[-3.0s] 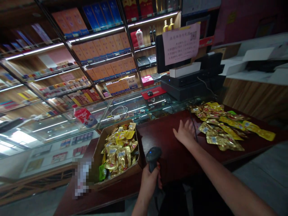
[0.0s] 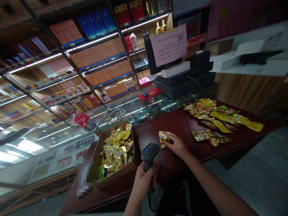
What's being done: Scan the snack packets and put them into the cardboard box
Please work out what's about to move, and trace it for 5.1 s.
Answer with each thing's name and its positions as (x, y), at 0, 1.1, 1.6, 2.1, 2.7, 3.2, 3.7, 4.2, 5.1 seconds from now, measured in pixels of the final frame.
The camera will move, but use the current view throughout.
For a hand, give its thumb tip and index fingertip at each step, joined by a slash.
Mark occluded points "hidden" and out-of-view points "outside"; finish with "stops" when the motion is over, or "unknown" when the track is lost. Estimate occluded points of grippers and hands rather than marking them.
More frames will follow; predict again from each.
black barcode scanner: (149, 156) (144, 156) (145, 156) (146, 156) (147, 157) (149, 157) (149, 158) (149, 158) (143, 159)
gold snack packet: (164, 139) (125, 127) hidden hidden hidden hidden hidden hidden hidden
gold snack packet: (202, 135) (202, 135) (202, 135) (187, 138) (161, 144) (162, 142) (162, 141) (162, 140) (120, 129)
left hand: (157, 165)/(155, 165) (150, 162)/(150, 162) (151, 162)/(151, 162) (153, 162)/(151, 162) (153, 163)/(152, 163) (156, 166)/(155, 165) (156, 170)/(155, 167) (157, 169)/(155, 168) (150, 163)/(149, 163)
right hand: (165, 142)/(162, 132) (126, 130)/(129, 121) (171, 139)/(176, 130) (186, 144)/(179, 137) (163, 144)/(160, 139) (164, 145)/(162, 133) (163, 145)/(162, 133) (164, 145)/(162, 134) (120, 134)/(122, 124)

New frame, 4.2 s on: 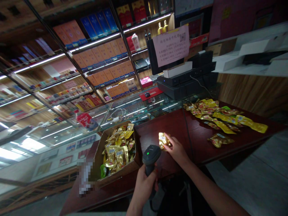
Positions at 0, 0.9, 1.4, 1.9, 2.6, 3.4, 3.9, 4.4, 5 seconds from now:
black barcode scanner: (151, 158) (145, 158) (147, 158) (147, 158) (149, 157) (153, 158) (156, 159) (157, 159) (148, 157)
gold snack packet: (164, 140) (122, 129) hidden hidden hidden hidden hidden hidden hidden
gold snack packet: (220, 140) (220, 140) (220, 140) (207, 138) (170, 142) (170, 143) (170, 142) (170, 143) (127, 132)
left hand: (159, 169)/(157, 168) (151, 163)/(151, 163) (153, 165)/(152, 164) (155, 165)/(152, 164) (156, 165)/(154, 164) (160, 169)/(158, 168) (163, 173)/(161, 169) (163, 171)/(161, 169) (154, 162)/(153, 162)
right hand: (166, 145)/(164, 134) (122, 133)/(124, 124) (170, 138)/(177, 132) (198, 142)/(202, 134) (170, 146)/(170, 136) (170, 149)/(170, 133) (170, 149)/(170, 134) (170, 150)/(170, 134) (127, 139)/(128, 126)

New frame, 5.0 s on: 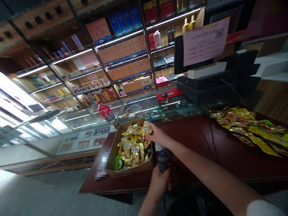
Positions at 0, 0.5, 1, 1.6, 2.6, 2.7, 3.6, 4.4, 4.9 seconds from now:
gold snack packet: hidden hidden hidden (208, 139) (176, 149) (176, 149) (179, 148) (179, 148) (177, 141)
left hand: (172, 166)/(169, 166) (168, 167)/(168, 167) (167, 167)/(166, 167) (171, 167)/(168, 166) (170, 168)/(167, 166) (171, 167)/(168, 166) (176, 171)/(172, 171) (174, 172)/(171, 171) (171, 170)/(169, 170)
right hand: (144, 136)/(146, 123) (181, 121)/(183, 117) (203, 117)/(205, 112) (208, 142)/(205, 138) (179, 149)/(178, 139) (177, 150)/(178, 138) (181, 149)/(176, 140) (181, 149)/(177, 140) (179, 142)/(177, 131)

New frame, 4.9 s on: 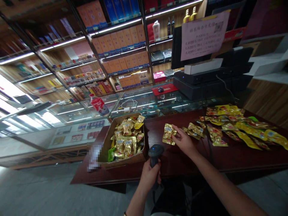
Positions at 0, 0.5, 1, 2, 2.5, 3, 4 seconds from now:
gold snack packet: (169, 134) (124, 124) hidden hidden hidden hidden hidden
gold snack packet: (191, 133) (191, 133) (187, 129) (172, 144) (178, 139) (177, 140) (174, 137)
left hand: (162, 161)/(160, 161) (160, 161)/(158, 161) (161, 160)/(159, 160) (162, 161)/(159, 160) (163, 161)/(160, 160) (167, 162)/(164, 161) (167, 164)/(165, 162)
right hand: (171, 135)/(170, 125) (122, 123)/(124, 112) (187, 128)/(184, 124) (173, 147)/(172, 141) (182, 134)/(181, 129) (177, 138)/(174, 130) (177, 139)/(174, 128)

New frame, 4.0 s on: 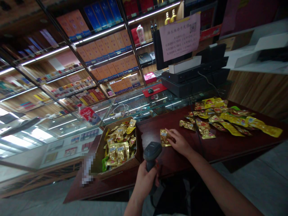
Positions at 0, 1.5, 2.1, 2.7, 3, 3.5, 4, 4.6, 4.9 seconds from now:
gold snack packet: (187, 125) (183, 124) (170, 141) (169, 140) (169, 140) (169, 140) (170, 140) (127, 121) hidden
left hand: (159, 166)/(157, 165) (155, 161)/(153, 161) (156, 161)/(154, 161) (156, 162)/(154, 161) (157, 165)/(156, 163) (159, 166)/(157, 164) (157, 163)/(156, 162) (153, 161)/(152, 161) (153, 161)/(153, 160)
right hand: (169, 139)/(165, 129) (181, 129)/(178, 123) (172, 137)/(174, 128) (168, 143)/(165, 133) (168, 144)/(165, 134) (170, 144)/(166, 135) (169, 144)/(166, 135) (125, 124)/(126, 118) (161, 125)/(162, 118)

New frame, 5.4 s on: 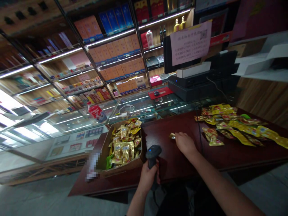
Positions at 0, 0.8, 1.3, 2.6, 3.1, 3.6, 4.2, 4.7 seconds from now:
black barcode scanner: (153, 155) (153, 156) (155, 157) (155, 155) (156, 155) (156, 155) (154, 155) (149, 159)
gold snack packet: (175, 136) (176, 138) (177, 138) (173, 139) (173, 139) (174, 140) (149, 133) (115, 148)
right hand: (177, 136)/(175, 137) (175, 137)/(173, 135) (174, 141)/(176, 135) (172, 143)/(172, 132) (173, 143)/(172, 132) (172, 142)/(171, 133) (149, 137)/(147, 126) (130, 142)/(127, 135)

